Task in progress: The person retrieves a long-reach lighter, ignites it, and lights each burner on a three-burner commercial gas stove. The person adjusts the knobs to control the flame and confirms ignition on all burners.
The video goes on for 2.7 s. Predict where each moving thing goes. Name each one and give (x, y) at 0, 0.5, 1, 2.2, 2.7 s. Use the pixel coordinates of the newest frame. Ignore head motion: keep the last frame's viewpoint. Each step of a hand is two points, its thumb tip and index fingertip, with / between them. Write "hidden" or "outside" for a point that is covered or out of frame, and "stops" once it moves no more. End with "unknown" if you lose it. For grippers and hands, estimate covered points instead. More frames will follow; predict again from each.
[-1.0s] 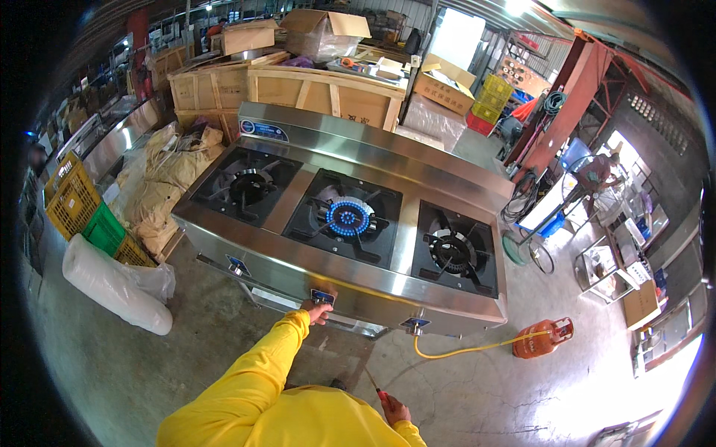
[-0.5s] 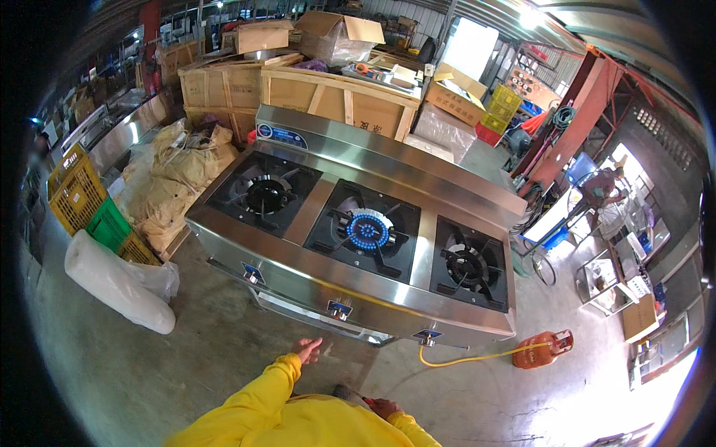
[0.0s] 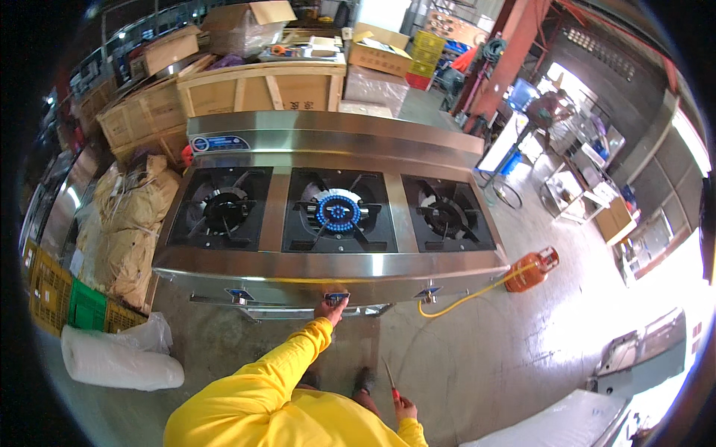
red long-reach lighter: (395, 391) (416, 423) outside (475, 247) (452, 168)
left hand: (348, 299)/(341, 303) (350, 318)/(341, 321) (392, 370)/(381, 369) (483, 254)/(481, 260) (461, 172)/(456, 173)
right hand: (394, 399)/(398, 400) (377, 441)/outside (435, 446)/outside (506, 272)/(505, 272) (475, 175)/(469, 178)

